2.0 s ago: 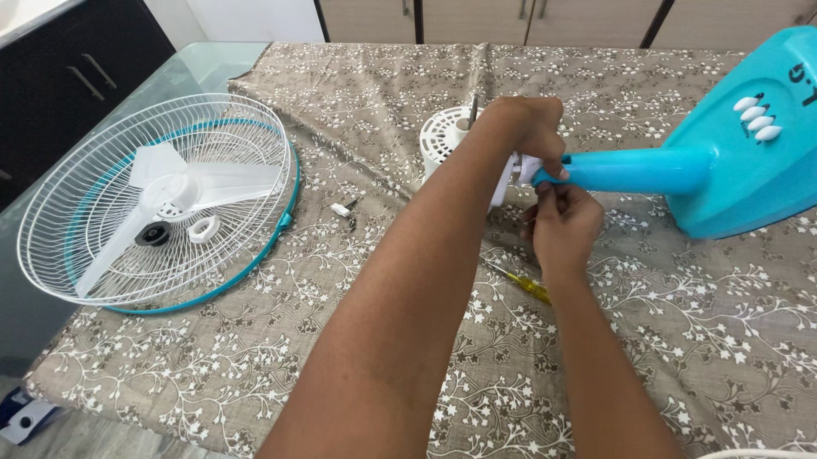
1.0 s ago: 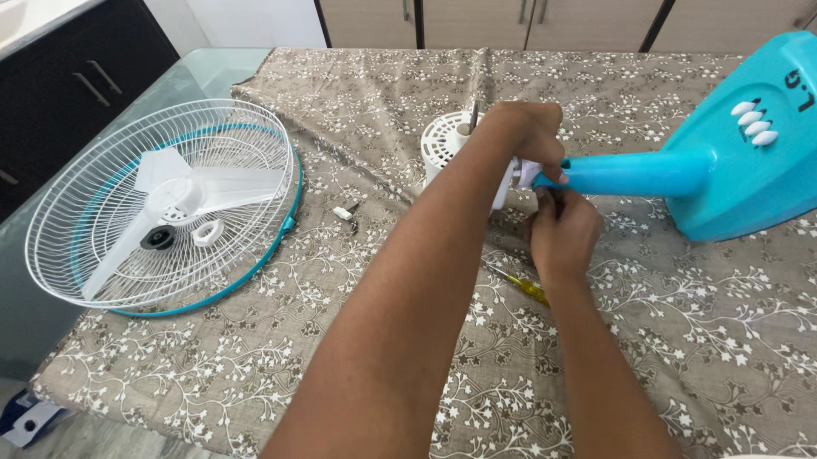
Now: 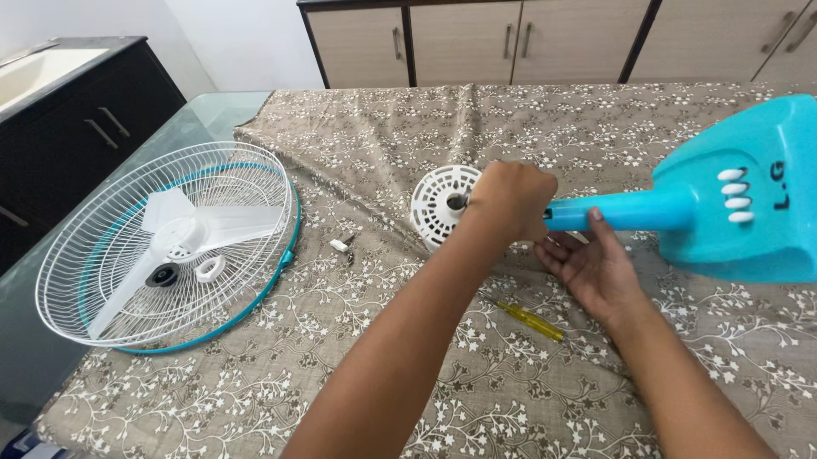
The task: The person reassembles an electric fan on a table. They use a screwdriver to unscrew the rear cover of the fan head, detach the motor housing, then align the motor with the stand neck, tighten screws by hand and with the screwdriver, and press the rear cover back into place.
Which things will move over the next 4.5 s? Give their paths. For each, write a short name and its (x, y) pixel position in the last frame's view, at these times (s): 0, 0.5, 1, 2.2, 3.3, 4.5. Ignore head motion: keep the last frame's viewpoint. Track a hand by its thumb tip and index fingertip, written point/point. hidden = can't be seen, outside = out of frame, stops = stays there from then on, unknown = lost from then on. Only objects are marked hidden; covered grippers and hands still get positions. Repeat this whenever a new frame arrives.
turquoise fan stand with white motor: (625, 212) (625, 224) (623, 226) (604, 181) stops
left hand: (531, 231)/(533, 204) (531, 240)/(524, 233) (452, 197)/(407, 184) (442, 235)/(373, 202) (483, 197)/(483, 176) (509, 237)/(503, 182)
right hand: (594, 211)/(562, 214) (586, 225)/(561, 224) (570, 232)/(563, 225) (549, 200)/(537, 195) (549, 214)/(531, 202) (551, 215)/(531, 208)

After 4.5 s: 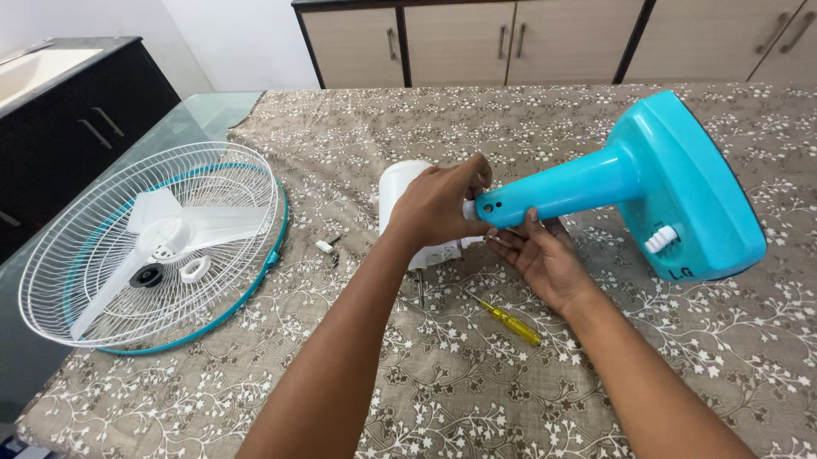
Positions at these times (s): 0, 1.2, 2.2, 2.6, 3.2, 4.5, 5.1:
turquoise fan stand with white motor: (585, 182) (619, 166) (627, 176) stops
yellow-handled screwdriver: (508, 320) (521, 197) (491, 195) (488, 181) (481, 189) (484, 186) (488, 186)
right hand: (533, 215)/(514, 208) (527, 196)/(536, 186) (489, 182)/(510, 172) (489, 173)/(493, 155) (468, 167)/(502, 170) (487, 168)/(489, 156) (471, 162)/(493, 159)

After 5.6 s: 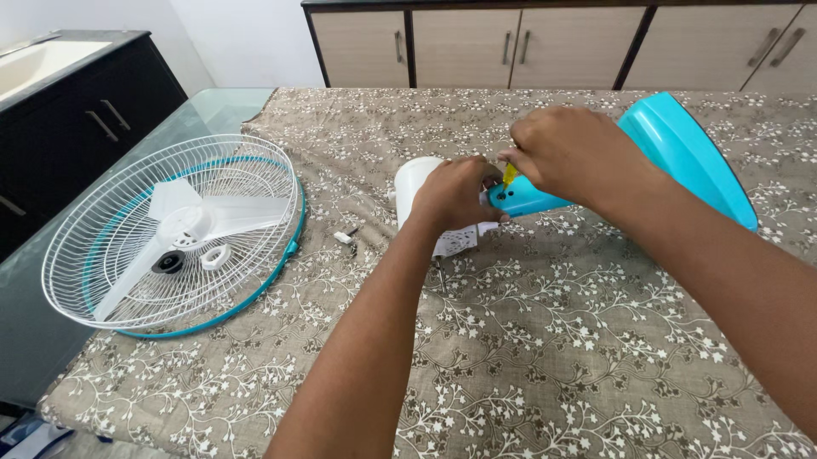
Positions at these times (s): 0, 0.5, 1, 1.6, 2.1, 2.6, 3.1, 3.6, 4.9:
turquoise fan stand with white motor: (651, 150) (637, 157) (648, 150) (655, 145) (648, 135) (645, 136) (639, 132) (635, 136) (602, 169)
yellow-handled screwdriver: (511, 172) (509, 166) (507, 169) (510, 174) (503, 167) (499, 160) (497, 164) (498, 164) (557, 192)
right hand: (512, 158)/(531, 151) (502, 153)/(513, 140) (527, 158)/(522, 154) (534, 162)/(534, 156) (506, 157)/(507, 152) (516, 148)/(500, 145) (508, 147)/(496, 144) (500, 150)/(511, 140) (582, 188)/(576, 211)

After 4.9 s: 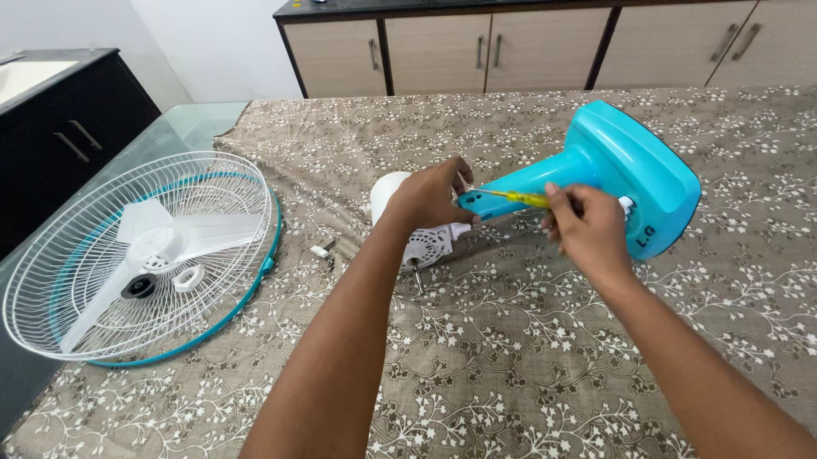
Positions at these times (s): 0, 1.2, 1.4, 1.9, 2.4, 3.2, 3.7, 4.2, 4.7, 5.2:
turquoise fan stand with white motor: (568, 173) (558, 181) (562, 189) (604, 190) (604, 189) (604, 193) (601, 198) (590, 198) (601, 201) (592, 196)
yellow-handled screwdriver: (523, 198) (510, 299) (510, 299) (510, 299) (510, 299) (510, 299) (510, 299) (509, 302) (553, 233) (610, 223)
left hand: (474, 227)/(466, 184) (421, 278)/(421, 223) (413, 238)/(422, 207) (457, 146)/(455, 143) (519, 207)/(529, 183) (510, 202)/(516, 190) (506, 205)/(512, 197) (505, 200)/(509, 198) (510, 213)/(517, 178) (467, 256)/(410, 195)
right hand: (549, 193)/(546, 215) (517, 216)/(519, 190) (521, 213)/(518, 188) (573, 189)/(550, 186) (571, 188)/(547, 185) (569, 191)/(559, 192) (575, 192)/(538, 208) (507, 320)/(505, 291) (543, 247)/(546, 229) (581, 199)/(574, 217)

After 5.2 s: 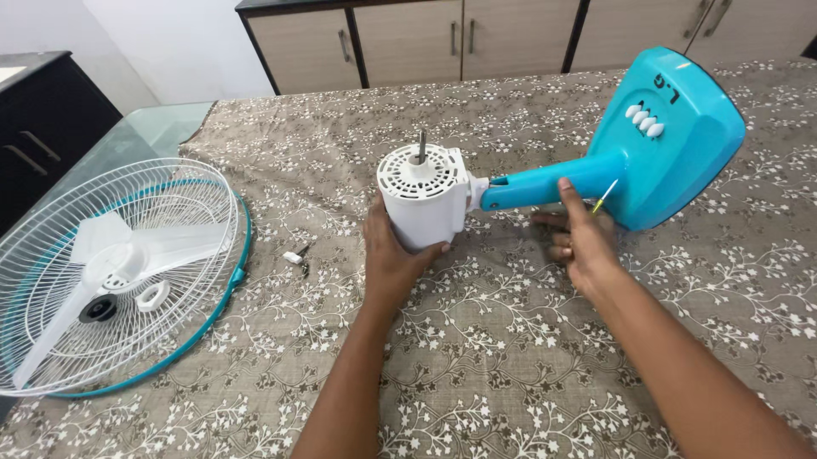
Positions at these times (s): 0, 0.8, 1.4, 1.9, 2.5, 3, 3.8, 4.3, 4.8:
turquoise fan stand with white motor: (577, 179) (562, 168) (562, 170) (607, 141) (615, 124) (562, 187) (609, 121) (567, 190) (575, 192)
yellow-handled screwdriver: (597, 205) (563, 197) (536, 210) (514, 166) hidden hidden hidden (490, 184) hidden
left hand: (451, 250)/(387, 189) (412, 235)/(385, 186) (445, 181)/(447, 174) (487, 218)/(472, 197) (498, 224)/(469, 190) (494, 213)/(474, 190) (494, 215)/(468, 191) (497, 214)/(474, 196) (497, 212)/(470, 190)
right hand: (566, 182)/(560, 202) (541, 180)/(550, 186) (531, 224)/(530, 213) (519, 179)/(507, 166) (501, 173)/(496, 169) (491, 177)/(494, 169) (492, 173)/(494, 171) (490, 173)/(507, 163) (514, 167)/(503, 169)

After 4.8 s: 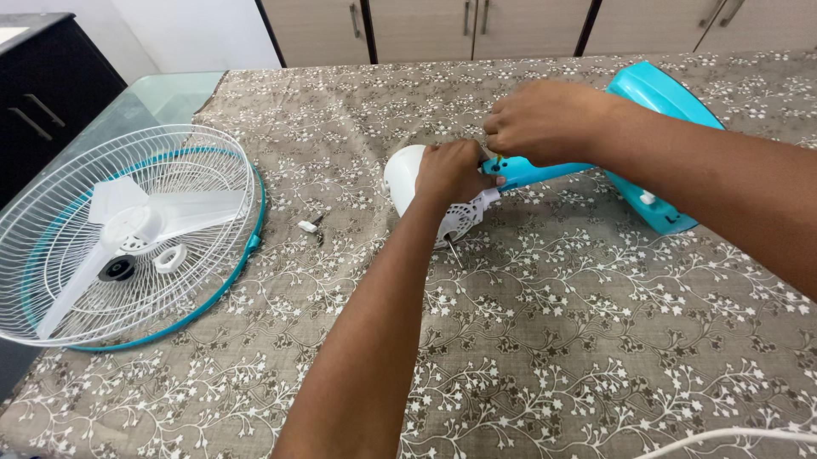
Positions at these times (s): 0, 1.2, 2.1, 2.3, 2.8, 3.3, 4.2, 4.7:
turquoise fan stand with white motor: (581, 168) (613, 121) (560, 154) (560, 154) (560, 154) (560, 154) (574, 152) (582, 137)
yellow-handled screwdriver: hidden (517, 163) (521, 275) (514, 279) stops
small white knob with bolt: (309, 226) (309, 226) hidden hidden hidden (346, 196) (540, 200) hidden
left hand: (503, 186)/(478, 164) (502, 188)/(480, 173) (323, 236)/(316, 221) (330, 250)/(317, 231) (291, 254)/(305, 226) (343, 196)/(345, 188) (498, 217)/(473, 161) (495, 203)/(481, 155)
right hand: (524, 140)/(513, 142) (519, 157)/(536, 169) (511, 283)/(520, 269) (505, 290)/(514, 273) (506, 282)/(517, 265) (516, 252)/(520, 248) (551, 158)/(541, 173) (549, 158)/(549, 164)

